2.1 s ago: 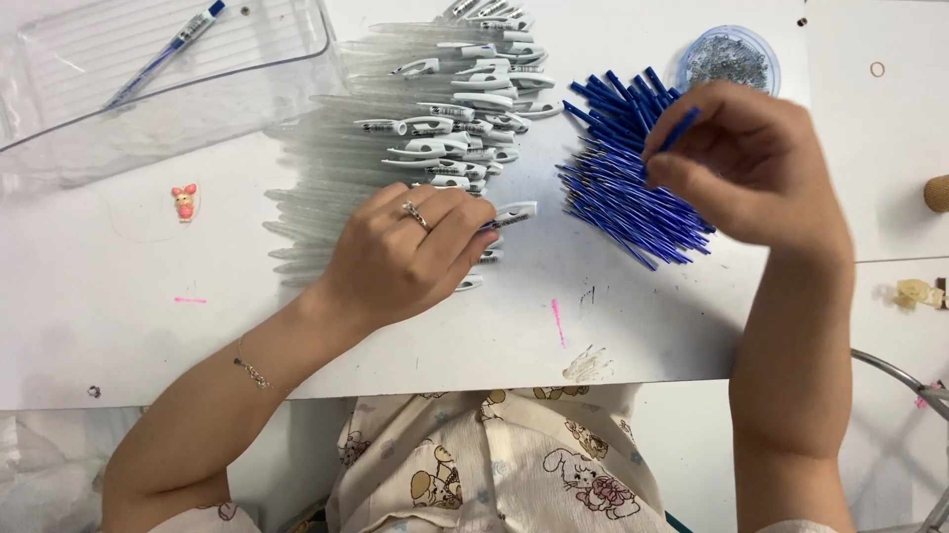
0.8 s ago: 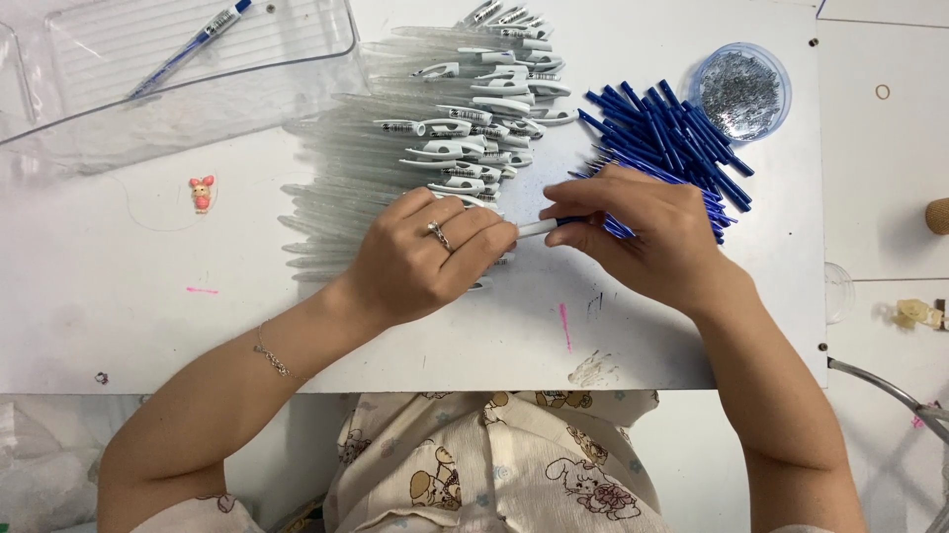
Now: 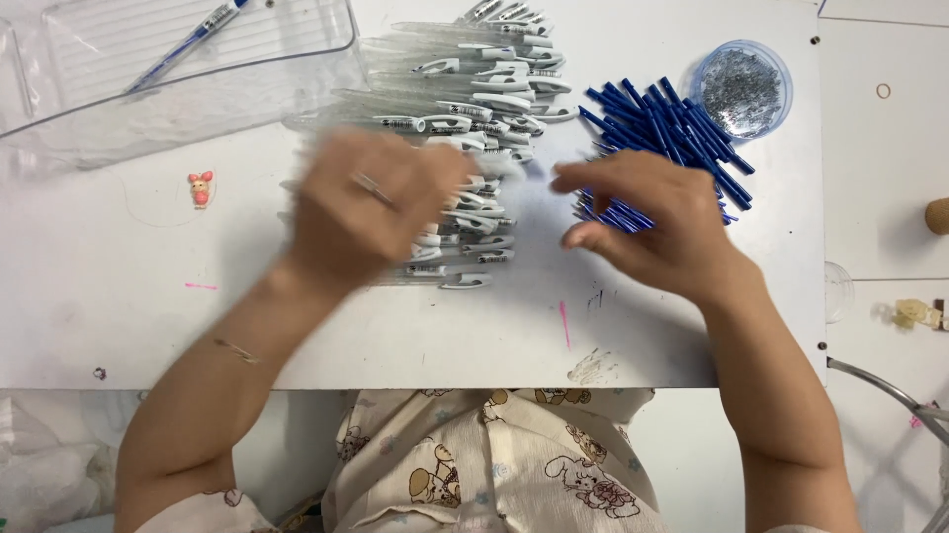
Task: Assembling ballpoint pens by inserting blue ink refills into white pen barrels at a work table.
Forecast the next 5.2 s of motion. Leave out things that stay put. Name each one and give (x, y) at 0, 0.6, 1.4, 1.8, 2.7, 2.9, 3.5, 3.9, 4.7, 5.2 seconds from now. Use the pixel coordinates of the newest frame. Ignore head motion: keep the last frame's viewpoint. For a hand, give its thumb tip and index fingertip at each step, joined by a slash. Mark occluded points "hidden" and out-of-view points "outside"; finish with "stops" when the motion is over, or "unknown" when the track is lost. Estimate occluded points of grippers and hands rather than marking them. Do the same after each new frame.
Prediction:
clear pen barrel with white clip: (486, 167) (357, 148) (194, 124) stops
dark blue pen plunger: (389, 160) (256, 115) (264, 116) stops
clear pen barrel with white clip: hidden hidden (399, 240) (413, 249) (495, 241) (496, 239) (502, 233) stops
small metal spring: hidden hidden hidden (767, 63) (519, 227) (518, 227) hidden hidden hidden hidden
left hand: (427, 163)/(440, 166) (195, 68)/(209, 54) (403, 251)/(396, 235) (410, 246)/(401, 239) (503, 244)/(497, 229) (502, 243)/(494, 227) (500, 239)/(490, 226) (500, 240)/(493, 227) (501, 241)/(494, 229) (494, 227)/(492, 225)
right hand: (561, 229)/(561, 181) (745, 96)/(749, 71) (745, 100)/(743, 89) (775, 77)/(770, 71) (544, 224)/(529, 224) (536, 228)/(527, 217) (724, 98)/(699, 81) (714, 94)/(700, 94) (731, 117)/(725, 108) (661, 140)/(680, 121)

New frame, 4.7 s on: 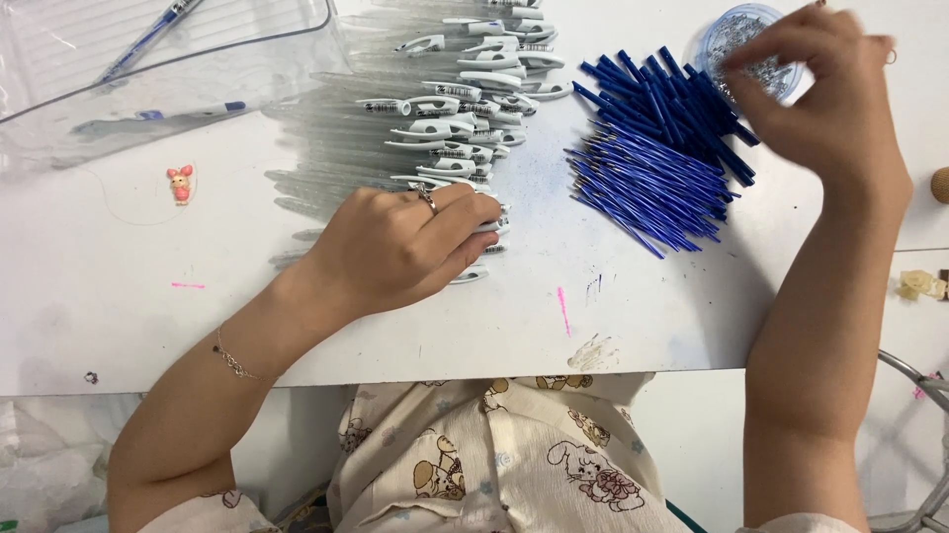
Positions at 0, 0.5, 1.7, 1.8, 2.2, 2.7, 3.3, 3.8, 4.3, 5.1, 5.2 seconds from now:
clear pen barrel with white clip: (489, 224) (493, 217) (499, 204) (499, 204) (502, 202) (497, 203) (501, 206) (502, 204) (515, 217) (490, 202) (466, 177)
dark blue pen plunger: hidden hidden (589, 173) (594, 173) (569, 180) (579, 176) (657, 169) (621, 177) (641, 212) (683, 284) (686, 251)
thin blue ink refill: hidden hidden hidden hidden hidden hidden hidden (584, 174) (523, 214) (540, 183) (518, 134)
left hand: (488, 229)/(481, 217) (480, 214)/(479, 212) (499, 225)/(494, 195) (499, 224)/(496, 198) (494, 207)/(491, 200) (492, 203)/(489, 196) (477, 195)/(488, 201) (495, 210)/(493, 197) (500, 222)/(500, 213) (477, 217)/(502, 192) (448, 191)/(484, 175)
right hand: (728, 89)/(722, 79) (655, 116)/(675, 94) (621, 158)/(644, 146) (631, 155)/(648, 142) (574, 189)/(563, 157) (569, 177)/(573, 162) (629, 169)/(635, 162) (611, 157)/(591, 169) (573, 202)/(537, 200) (674, 238)/(716, 276) (675, 227)/(721, 258)

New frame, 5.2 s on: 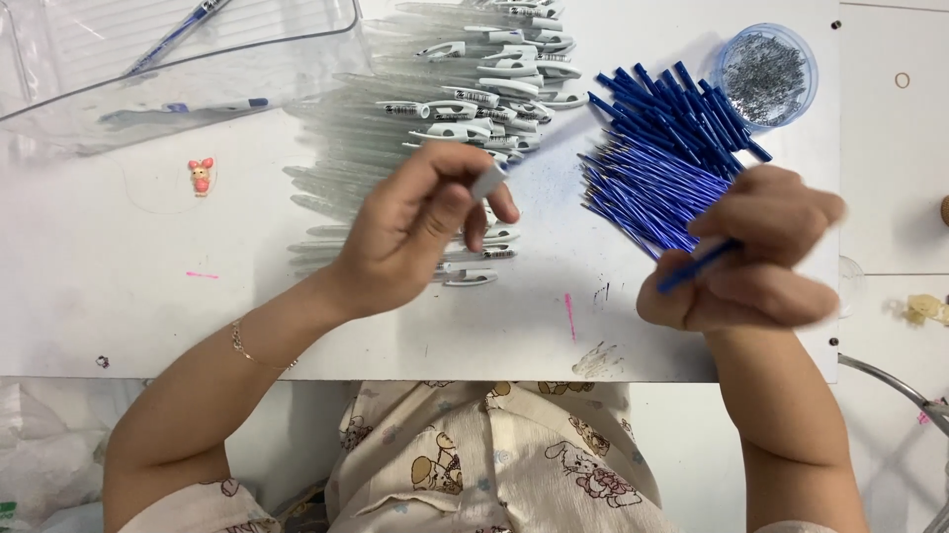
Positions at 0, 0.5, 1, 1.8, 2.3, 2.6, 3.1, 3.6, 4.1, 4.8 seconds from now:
clear pen barrel with white clip: (483, 185) (488, 177) (509, 214) (517, 228) (529, 223) hidden hidden hidden hidden hidden
dark blue pen plunger: (697, 266) (599, 175) (563, 202) (548, 227) (549, 226) hidden hidden hidden hidden hidden
clear pen barrel with white clip: hidden hidden hidden hidden hidden hidden hidden hidden (469, 193) (508, 186)
left hand: (466, 198)/(501, 183) (474, 183)/(506, 181) (496, 216)/(518, 221) (505, 238)/(520, 219) (504, 215)/(513, 204) (195, 26)/(222, 27) (294, 55)/(303, 23) (446, 227)/(437, 208) (444, 200)/(454, 193) (464, 188)/(485, 176)
right hand: (687, 243)/(731, 275) (661, 170)/(622, 180) (612, 187)/(596, 200) (568, 217)/(553, 217) (539, 277)/(542, 175) (727, 73)/(719, 47) (738, 81)/(733, 65) (768, 57)/(767, 56) (784, 55)/(794, 54) (599, 160)/(604, 157)

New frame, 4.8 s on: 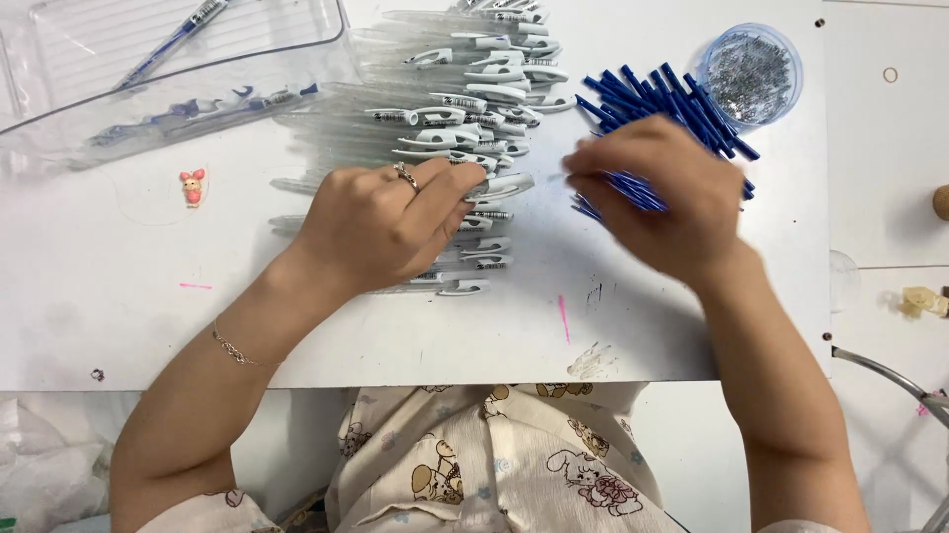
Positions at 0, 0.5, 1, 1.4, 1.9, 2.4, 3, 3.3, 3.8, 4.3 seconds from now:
clear pen barrel with white clip: (494, 188) (494, 198) (498, 195) (462, 167) (465, 243) (470, 240) (500, 268) (480, 214) (476, 218) (470, 215)
small metal spring: (559, 176) (541, 184) hidden hidden hidden hidden hidden (557, 203) (554, 209) hidden
left hand: (450, 192)/(471, 179) (454, 201)/(477, 184) (452, 199)/(477, 181) (423, 178)/(427, 167) (395, 202)/(411, 227) (389, 200)/(418, 221) (471, 237)/(462, 243) (473, 209)/(458, 204) (465, 214)/(464, 206) (478, 223)/(467, 176)
right hand: (583, 160)/(586, 157) (562, 181)/(552, 178) (582, 170)/(578, 162) (528, 221)/(523, 217) (523, 228)/(517, 221) (515, 239)/(510, 230) (505, 242)/(499, 225) (584, 199)/(582, 198) (577, 199)/(571, 203) (587, 215)/(601, 219)

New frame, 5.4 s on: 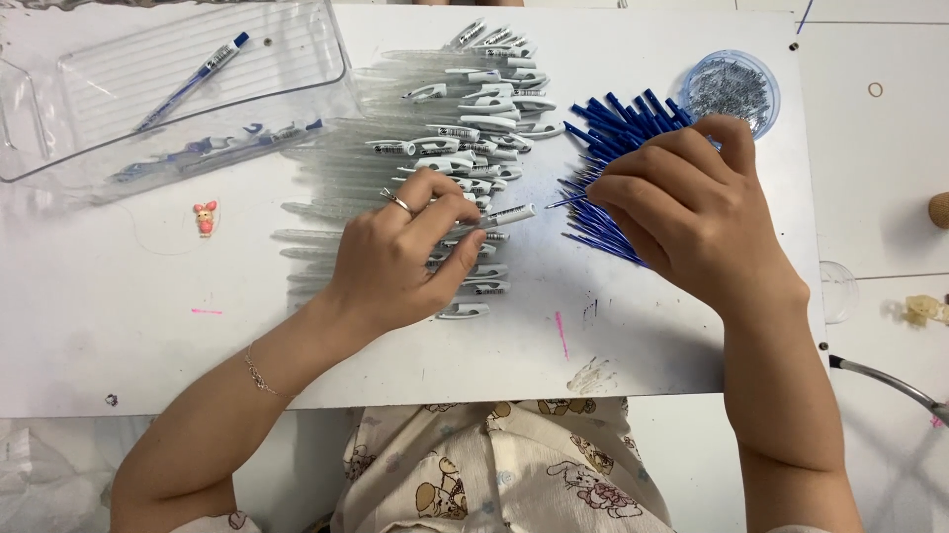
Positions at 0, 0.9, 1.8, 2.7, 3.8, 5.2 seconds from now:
clear pen barrel with white clip: (477, 222) (479, 203) (486, 227) (485, 219) hidden (240, 143)
thin blue ink refill: (569, 200) (529, 171) (481, 229) (482, 219) hidden hidden
dark blue pen plunger: hidden hidden (628, 128) (544, 210) hidden (309, 124)
left hand: (478, 228)/(470, 221) (462, 217)/(472, 210) (484, 234)/(481, 224) (482, 220)/(473, 216) (276, 87)/(268, 78) (493, 265)/(485, 240)
right hand: (598, 180)/(600, 191) (726, 139)/(703, 138) (602, 116)/(602, 119) (567, 206)/(546, 205) (720, 94)/(724, 76) (569, 205)/(577, 202)

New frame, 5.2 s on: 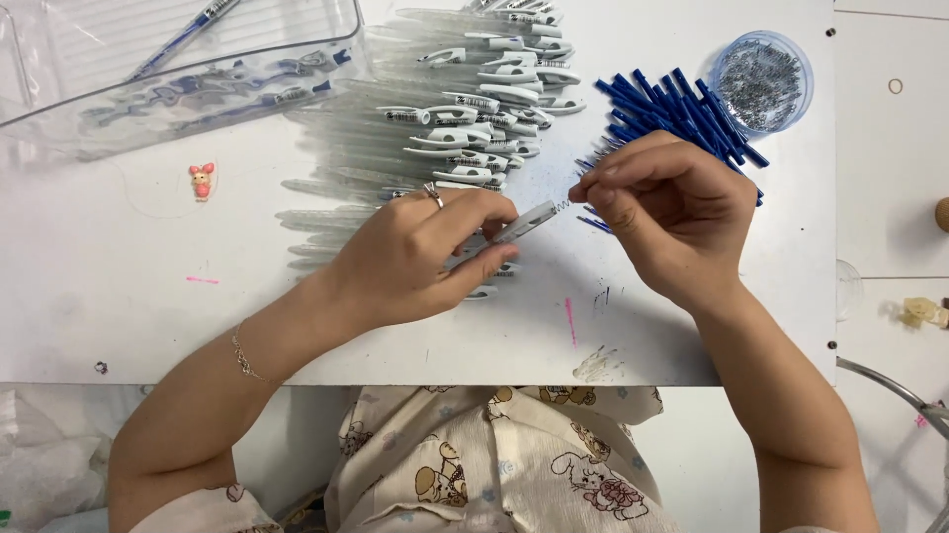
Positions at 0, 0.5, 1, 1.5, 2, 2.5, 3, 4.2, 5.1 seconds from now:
clear pen barrel with white clip: (497, 237) (504, 234) (490, 232) (490, 232) (490, 230) (494, 233) (501, 239) (498, 222) (502, 213)
thin blue ink refill: hidden hidden hidden hidden (641, 212) (575, 198) hidden hidden hidden
dark blue pen plunger: hidden hidden hidden hidden hidden hidden hidden (665, 137) (577, 200)
left hand: (512, 251)/(506, 224) (508, 245)/(506, 222) (504, 236)/(501, 216) (506, 237)/(503, 219) (503, 233)/(497, 215) (505, 237)/(501, 217) (515, 244)/(510, 226) (505, 226)/(507, 213) (466, 186)/(492, 204)
right hand: (598, 191)/(607, 188) (568, 228)/(576, 201) (631, 240)/(627, 246) (629, 231)/(626, 240) (621, 199)/(621, 200) (641, 158)/(621, 182) (620, 208)/(605, 190) (688, 132)/(661, 131) (602, 193)/(601, 192)

